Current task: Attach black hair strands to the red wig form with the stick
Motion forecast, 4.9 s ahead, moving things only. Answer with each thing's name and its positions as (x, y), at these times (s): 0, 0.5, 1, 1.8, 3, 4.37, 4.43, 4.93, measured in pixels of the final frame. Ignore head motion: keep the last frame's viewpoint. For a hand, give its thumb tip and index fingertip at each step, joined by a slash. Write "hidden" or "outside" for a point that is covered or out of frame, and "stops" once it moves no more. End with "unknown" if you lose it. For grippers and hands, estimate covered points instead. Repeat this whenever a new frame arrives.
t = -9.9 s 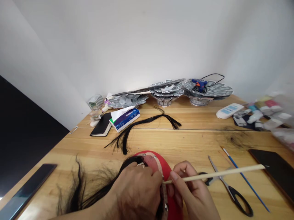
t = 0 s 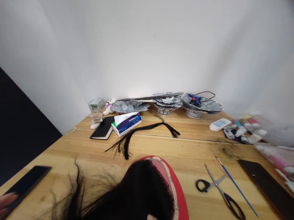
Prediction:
pale wooden stick: hidden (199, 183) (185, 157) (232, 140) (162, 163) (222, 144) (224, 144) (182, 159)
thin black hair strand: hidden (152, 146) (160, 130) (164, 129) (138, 146) (80, 125) (91, 125) (162, 140)

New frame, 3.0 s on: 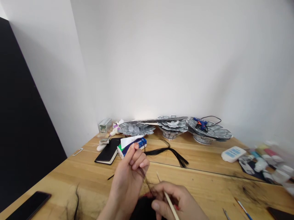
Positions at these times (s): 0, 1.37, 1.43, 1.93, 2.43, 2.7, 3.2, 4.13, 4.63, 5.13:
pale wooden stick: (170, 203) (235, 184) (238, 183) (192, 200) (230, 195) (226, 199) (210, 203) (211, 216) (233, 200) outside
thin black hair strand: (145, 178) (94, 151) (104, 152) (169, 173) (169, 169) (177, 171) (176, 197) (106, 168) (118, 164) (132, 159)
left hand: (134, 146)/(136, 149) (93, 139)/(88, 140) (101, 134)/(100, 139) (166, 165)/(161, 182) (147, 168)/(144, 178) (150, 167)/(149, 157) (201, 207)/(194, 179) (93, 143)/(82, 146) unknown

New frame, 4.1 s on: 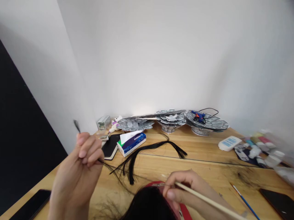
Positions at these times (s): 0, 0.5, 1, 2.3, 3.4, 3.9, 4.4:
pale wooden stick: (209, 200) (229, 185) outside (255, 188) (215, 190) (235, 196) (224, 191)
thin black hair strand: (105, 164) (117, 159) (131, 153) (81, 169) (187, 172) (187, 169) (185, 174)
right hand: (163, 190)/(164, 199) (183, 154)/(181, 155) outside/(124, 196) (214, 155)/(214, 156) (188, 165)/(186, 160) (198, 197)/(181, 168) (191, 170)/(191, 179)

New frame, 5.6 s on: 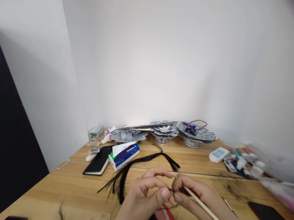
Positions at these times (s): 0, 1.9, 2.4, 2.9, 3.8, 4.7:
pale wooden stick: hidden hidden (179, 194) (177, 198) (172, 206) (175, 204)
thin black hair strand: (171, 193) (164, 183) (162, 181) (158, 177) (146, 175) (152, 163)
left hand: (170, 188)/(174, 203) (165, 179)/(164, 195) (162, 176)/(162, 190) (157, 172)/(160, 189) (144, 157)/(142, 163) (156, 164)/(161, 176)

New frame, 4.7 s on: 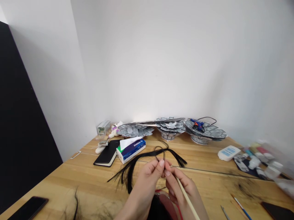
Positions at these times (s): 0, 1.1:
pale wooden stick: (187, 197) outside
thin black hair strand: (162, 156) (167, 187)
left hand: (167, 158)/(171, 170) (164, 189)/(165, 180)
right hand: (162, 170)/(158, 168) (171, 175)/(168, 186)

